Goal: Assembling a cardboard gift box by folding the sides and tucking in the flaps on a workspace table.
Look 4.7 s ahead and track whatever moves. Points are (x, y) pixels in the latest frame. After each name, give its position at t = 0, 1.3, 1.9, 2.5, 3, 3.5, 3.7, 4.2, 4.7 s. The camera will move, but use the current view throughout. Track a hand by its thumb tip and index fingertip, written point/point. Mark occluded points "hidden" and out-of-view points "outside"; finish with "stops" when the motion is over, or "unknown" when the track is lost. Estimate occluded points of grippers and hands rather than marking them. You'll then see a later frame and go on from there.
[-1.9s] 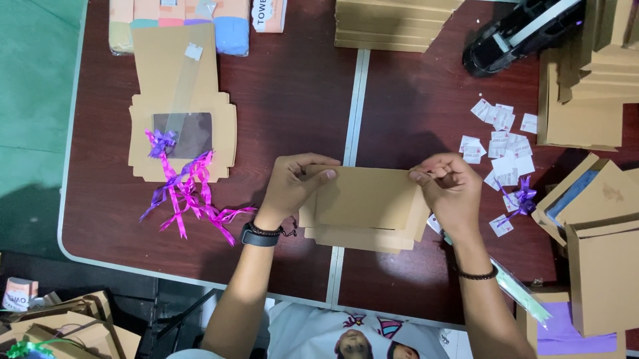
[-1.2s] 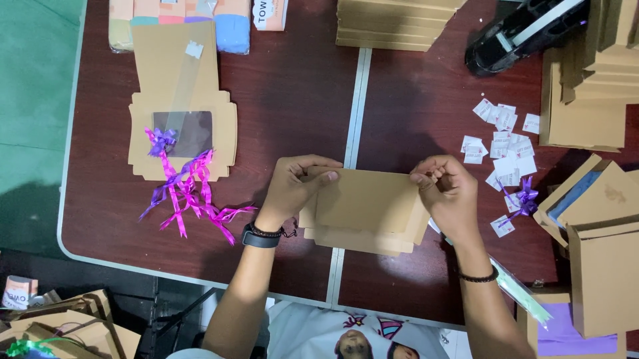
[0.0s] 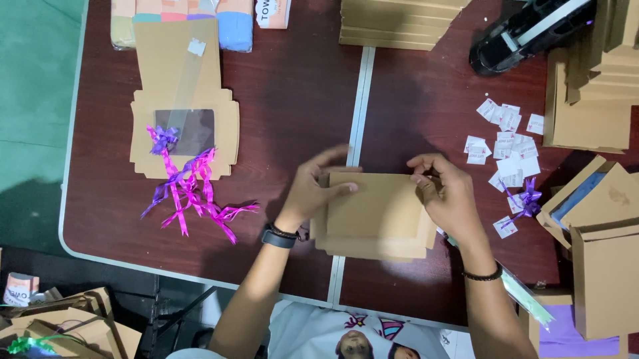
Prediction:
flat brown cardboard box blank: (373, 213) (381, 212) (380, 213) (381, 213) (381, 214) (381, 215) (385, 212) stops
left hand: (358, 187)/(354, 156) (363, 176)/(368, 169) (363, 178)/(368, 170) (364, 178)/(369, 171) (364, 179)/(368, 172) (363, 179)/(368, 171) (365, 180)/(369, 167) (363, 180)/(370, 171) (363, 179)/(370, 173)
right hand: (415, 177)/(410, 164) (410, 176)/(404, 162) (405, 176)/(395, 164) (402, 175)/(390, 172) (389, 176)/(381, 160) (388, 176)/(379, 168) (392, 174)/(384, 169) (385, 174)/(379, 160) (382, 172)/(378, 165)

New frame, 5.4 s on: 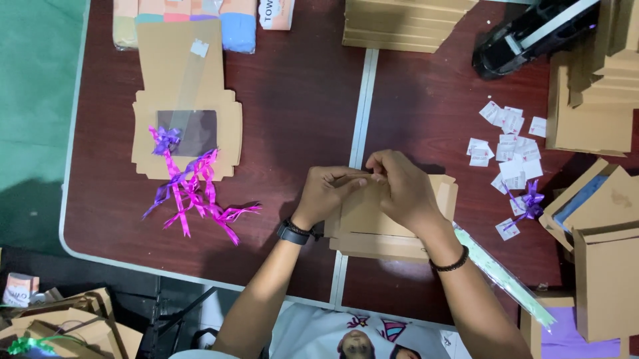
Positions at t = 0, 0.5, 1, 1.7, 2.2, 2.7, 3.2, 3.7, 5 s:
left hand: (365, 177)/(374, 172) (366, 178)/(373, 172) (366, 180)/(372, 174) (362, 180)/(370, 176) (361, 179)/(370, 179) (364, 180)/(373, 171) (362, 175)/(368, 170) (363, 178)/(368, 169) (356, 185)/(364, 181)
right hand: (376, 173)/(371, 168) (376, 173)/(361, 168) (379, 176)/(360, 169) (365, 174)/(353, 171) (362, 173)/(355, 165) (368, 175)/(363, 173) (374, 175)/(369, 153) (376, 173)/(371, 173) (386, 182)/(384, 177)

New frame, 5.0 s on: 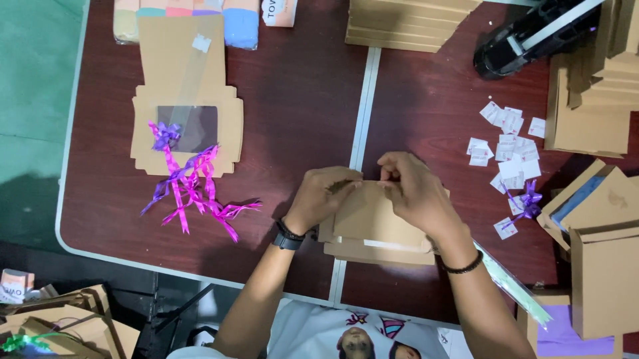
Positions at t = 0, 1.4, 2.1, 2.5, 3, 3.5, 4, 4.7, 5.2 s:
flat brown cardboard box blank: (383, 219) (356, 222) (351, 219) (352, 217) (348, 219) (347, 228) (347, 228) (346, 224) (347, 220)
left hand: (357, 182)/(365, 178) (359, 186)/(362, 182) (372, 188)/(374, 182) (375, 186)/(375, 179) (380, 187)/(379, 183) (385, 195)/(386, 191) (393, 200)/(393, 196) (390, 200)/(389, 195) (384, 195)/(381, 190)
right hand: (387, 179)/(384, 174) (392, 192)/(387, 169) (394, 188)/(395, 166) (395, 189)/(392, 172) (393, 191)/(396, 171) (393, 197)/(396, 177) (399, 202)/(404, 179) (399, 203)/(420, 174) (400, 202)/(422, 171)

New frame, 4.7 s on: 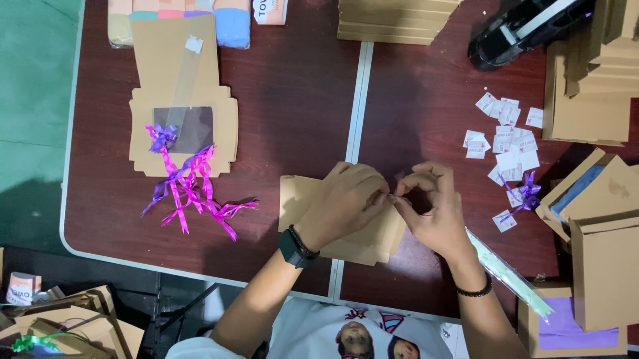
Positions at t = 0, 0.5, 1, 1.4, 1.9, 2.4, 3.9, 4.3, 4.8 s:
flat brown cardboard box blank: (342, 220) (343, 217) (348, 219) (357, 220) (358, 221) (370, 221) (380, 215) stops
left hand: (386, 195)/(385, 190) (379, 190)/(377, 186) (377, 189)/(376, 185) (372, 187)/(370, 184) (371, 187)/(369, 183) (360, 188)/(362, 183) (340, 181)/(358, 176) stops
right hand: (396, 198)/(415, 168) (396, 197)/(417, 165) (401, 194)/(413, 171) (406, 190)/(406, 175) (399, 191)/(402, 168) (407, 189)/(405, 175) (404, 186)/(402, 177) (395, 185)/(394, 173) (393, 185)/(393, 168)

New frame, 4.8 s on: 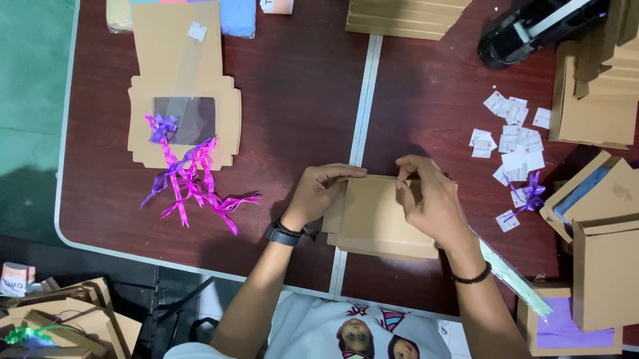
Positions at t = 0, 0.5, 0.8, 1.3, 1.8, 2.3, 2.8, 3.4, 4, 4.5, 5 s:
right hand: (399, 184)/(399, 167) (397, 184)/(395, 172) (396, 184)/(391, 169) (394, 186)/(384, 172) (385, 186)/(380, 167) (387, 183)/(379, 169) (380, 182)/(377, 158) (374, 179)/(370, 161) (373, 178)/(365, 154) (368, 180)/(361, 163) (364, 180)/(356, 169)

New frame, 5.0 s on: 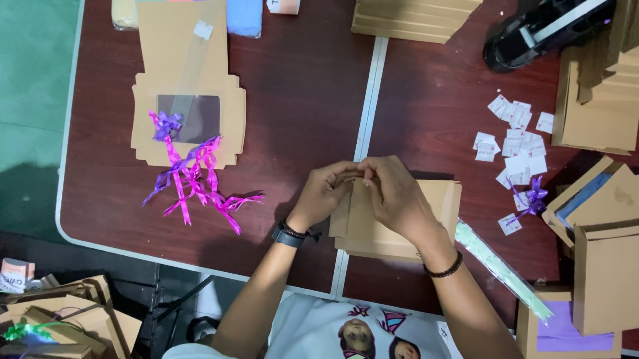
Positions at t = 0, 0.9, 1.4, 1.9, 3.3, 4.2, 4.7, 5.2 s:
flat brown cardboard box blank: (393, 218) (396, 220) (387, 222) (382, 218) (384, 217) (380, 205) stops
left hand: (351, 182)/(370, 166) (353, 180)/(367, 167) (359, 182)/(362, 178) (358, 178)/(361, 177) (367, 183)/(365, 179) (372, 169)/(370, 166) (380, 170)/(372, 166) (386, 168)/(378, 162)
right hand: (367, 181)/(360, 170) (380, 181)/(375, 163) (382, 186)/(378, 171) (383, 192)/(384, 173) (391, 194)/(412, 160) (389, 178)/(404, 168) (392, 177)/(404, 168) (394, 176)/(405, 167)

